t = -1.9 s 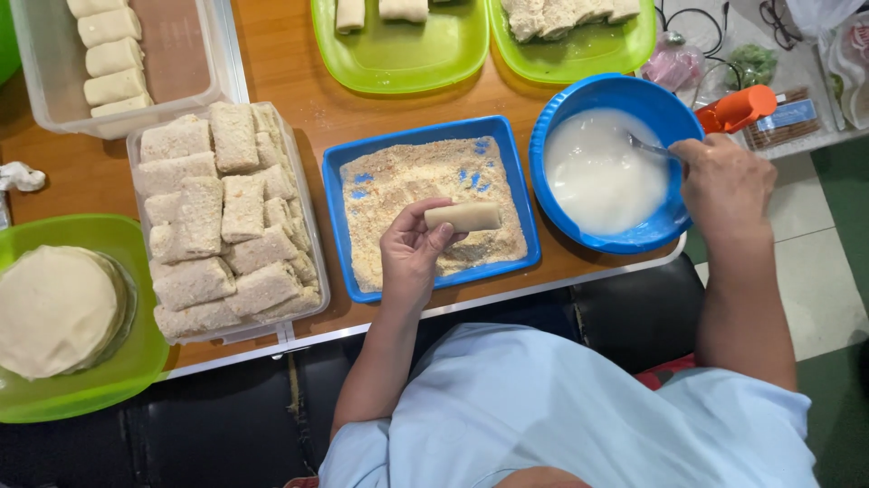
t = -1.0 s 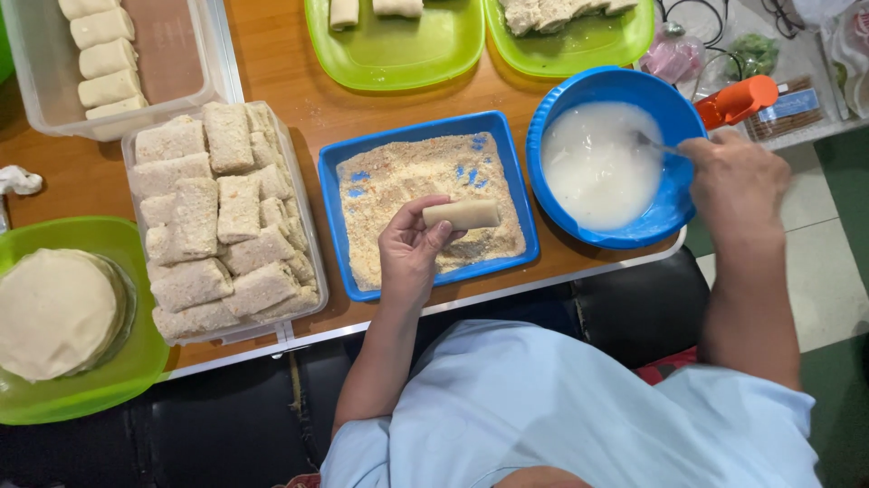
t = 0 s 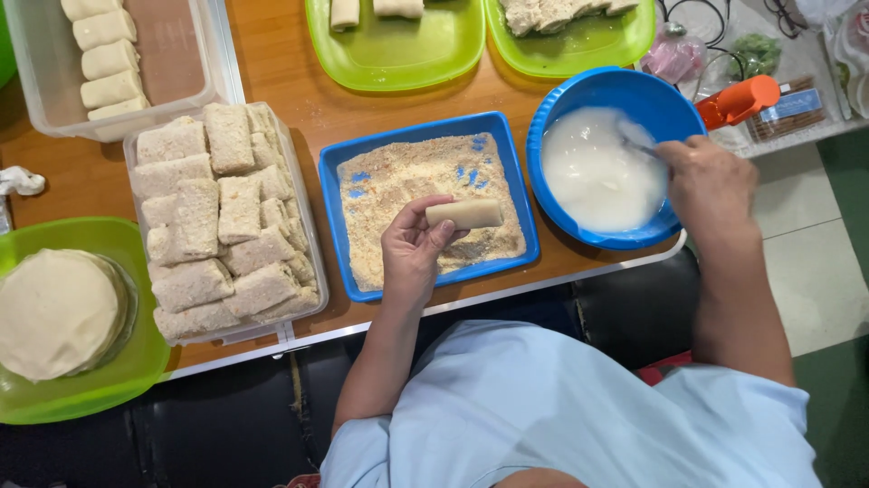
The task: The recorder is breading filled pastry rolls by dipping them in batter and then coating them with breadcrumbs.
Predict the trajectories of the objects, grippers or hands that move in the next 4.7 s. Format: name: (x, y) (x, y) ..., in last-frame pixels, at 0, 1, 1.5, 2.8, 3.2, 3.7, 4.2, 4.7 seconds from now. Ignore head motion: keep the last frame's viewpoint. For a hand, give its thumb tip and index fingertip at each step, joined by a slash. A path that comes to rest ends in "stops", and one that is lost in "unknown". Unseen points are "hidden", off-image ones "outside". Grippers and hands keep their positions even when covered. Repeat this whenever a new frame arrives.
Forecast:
filled pastry roll: (463, 214) (464, 197) (571, 114) (580, 136) (580, 136) (580, 136) (567, 134) (578, 145)
metal fork: (649, 148) (685, 153) (634, 134) (668, 141) (672, 148) (647, 152) (622, 143) (655, 154)
left hand: (450, 222)/(449, 198) (452, 207)/(448, 182) (562, 122)/(565, 89) (576, 94)/(579, 93) (565, 78)/(578, 70) stops
right hand: (681, 159)/(666, 158) (739, 163)/(718, 162) (679, 140)/(659, 139) (715, 149)/(699, 148) (709, 152)/(707, 153) (669, 152)/(662, 150) (660, 150)/(655, 148) (682, 155)/(677, 151)

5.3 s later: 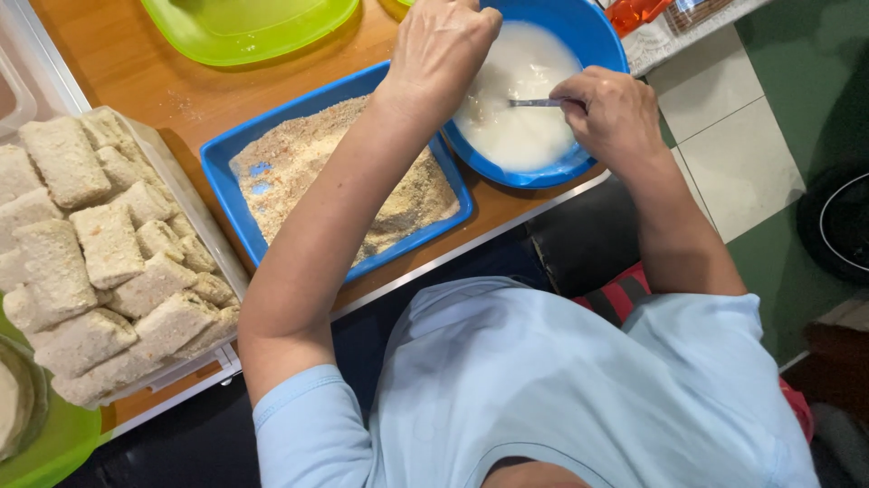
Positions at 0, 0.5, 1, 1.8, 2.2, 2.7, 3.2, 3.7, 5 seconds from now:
filled pastry roll: (482, 103) (478, 112) (495, 127) (496, 133) (503, 131) (505, 123) (519, 100) (521, 99) (525, 81)
metal fork: (538, 103) (535, 110) (553, 121) (550, 128) (554, 98) (537, 128) (531, 153) stops
left hand: (465, 35)/(469, 32) (479, 55)/(488, 46) (482, 135)/(494, 110) (485, 137)/(494, 116) (497, 122)/(504, 115) (513, 103)/(514, 98) (510, 110)/(523, 81) (515, 112)/(518, 80) (523, 84)/(524, 69)
right hand: (565, 101)/(557, 95) (564, 110)/(555, 101) (587, 119)/(575, 106) (590, 123)/(576, 112) (574, 96)/(569, 83) (548, 122)/(550, 117) (523, 138)/(529, 65) (507, 125)/(509, 92) (517, 100)/(521, 80)

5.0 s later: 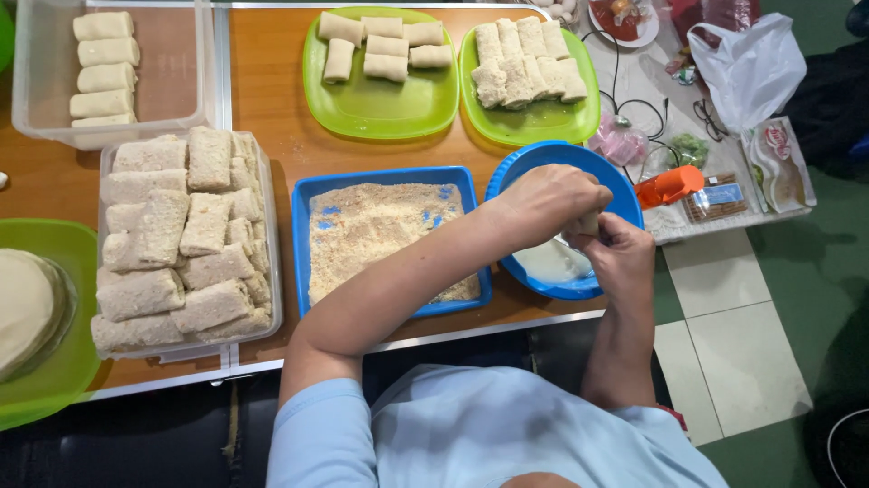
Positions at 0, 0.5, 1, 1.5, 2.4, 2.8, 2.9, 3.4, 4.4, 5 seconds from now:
filled pastry roll: (582, 222) (576, 220) (462, 242) (403, 261) (410, 273) (403, 264) (402, 266) stops
left hand: (582, 223)/(585, 213) (573, 216)/(577, 209) (465, 250)/(462, 230) (392, 278)/(386, 255) (373, 295)/(369, 274) (391, 283)/(393, 245) (393, 294)/(380, 245) (385, 310)/(365, 253) (386, 272)/(380, 246) (383, 302)/(359, 232)
right hand: (571, 236)/(577, 223) (563, 233)/(571, 217) (472, 260)/(476, 232) (415, 273)/(415, 246) (456, 265)/(454, 259) (414, 275)/(409, 260) (417, 279)/(418, 267) (418, 322)/(395, 311) (419, 283)/(403, 256) (409, 291)/(395, 252)

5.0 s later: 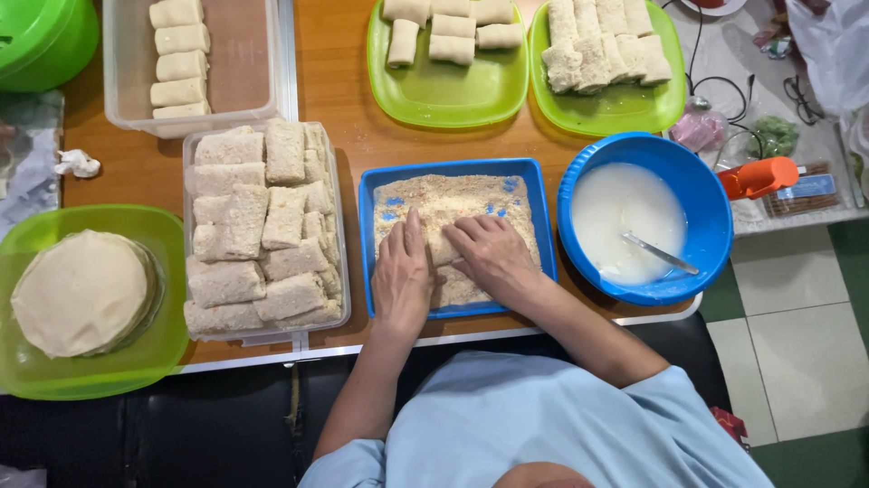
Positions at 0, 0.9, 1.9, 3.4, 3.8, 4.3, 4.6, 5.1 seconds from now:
left hand: (430, 277)/(411, 208) (422, 277)/(421, 249) (433, 266)/(441, 222) (435, 263)/(443, 223) (444, 253)/(414, 207) (442, 260)/(440, 230) (430, 249)/(434, 233) (424, 279)/(419, 231)
right hand: (456, 268)/(445, 228) (447, 288)/(442, 262) (465, 268)/(456, 227) (466, 261)/(458, 223) (455, 254)/(466, 203) (457, 260)/(452, 226) (461, 266)/(452, 230) (491, 263)/(485, 239)

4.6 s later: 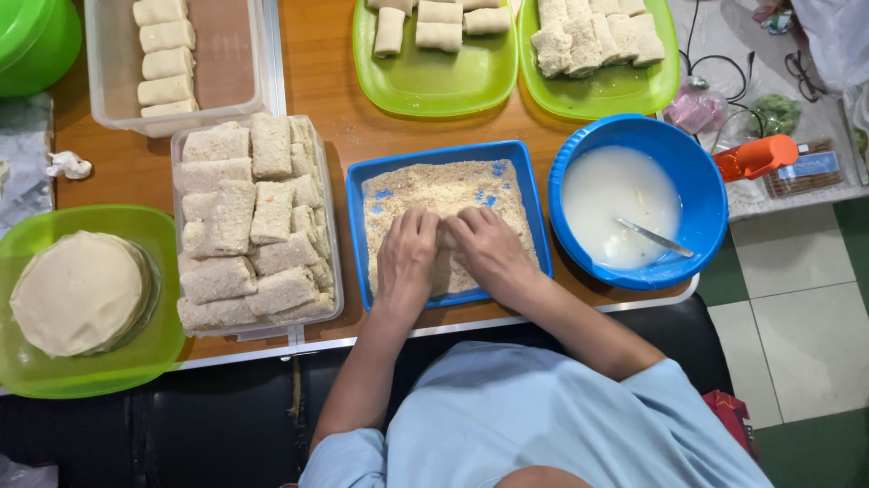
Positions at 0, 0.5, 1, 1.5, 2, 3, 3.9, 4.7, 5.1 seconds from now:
filled pastry roll: (444, 235) (457, 240) (448, 235) (451, 233) (459, 234) (445, 239) (437, 213) (457, 233) (462, 229)
left hand: (429, 240)/(432, 224) (425, 270)/(417, 222) (425, 237)/(434, 214) (443, 251)/(441, 215) (433, 279)/(420, 218) (443, 251)/(438, 213) (425, 217)/(418, 181) (449, 253)/(451, 215) (452, 249)/(452, 216)
right hand: (461, 256)/(449, 220) (492, 252)/(484, 228) (463, 250)/(460, 234) (469, 243)/(460, 215) (466, 286)/(465, 253) (463, 258)/(449, 228) (434, 223)/(429, 198) (475, 264)/(462, 218) (481, 251)/(470, 209)

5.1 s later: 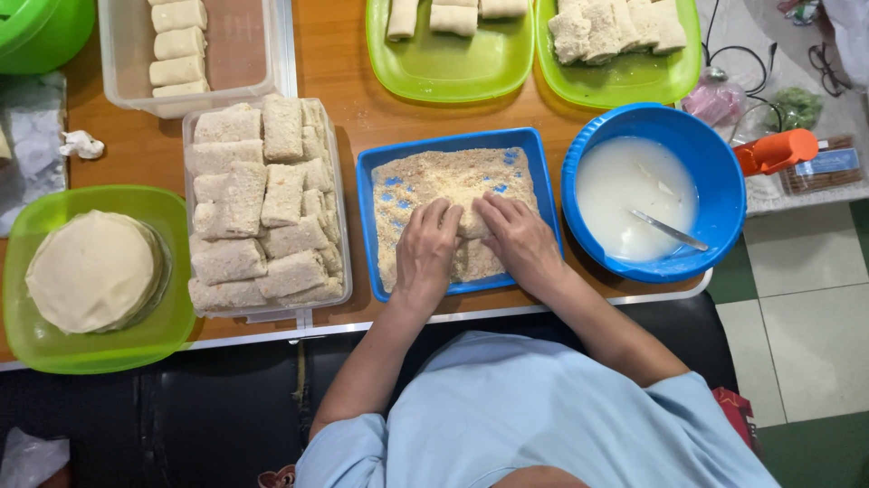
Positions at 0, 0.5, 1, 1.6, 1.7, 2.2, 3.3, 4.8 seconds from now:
left hand: (458, 240)/(459, 207) (457, 259)/(446, 203) (429, 253)/(431, 221) (468, 249)/(467, 201) (472, 255)/(470, 209) (452, 272)/(434, 204) (466, 256)/(472, 209) (464, 239)/(466, 200)
right hand: (487, 243)/(477, 201) (501, 255)/(506, 233) (456, 261)/(449, 252) (486, 243)/(478, 202) (486, 242)/(481, 200) (495, 262)/(496, 237) (491, 235)/(482, 203) (481, 248)/(479, 208)

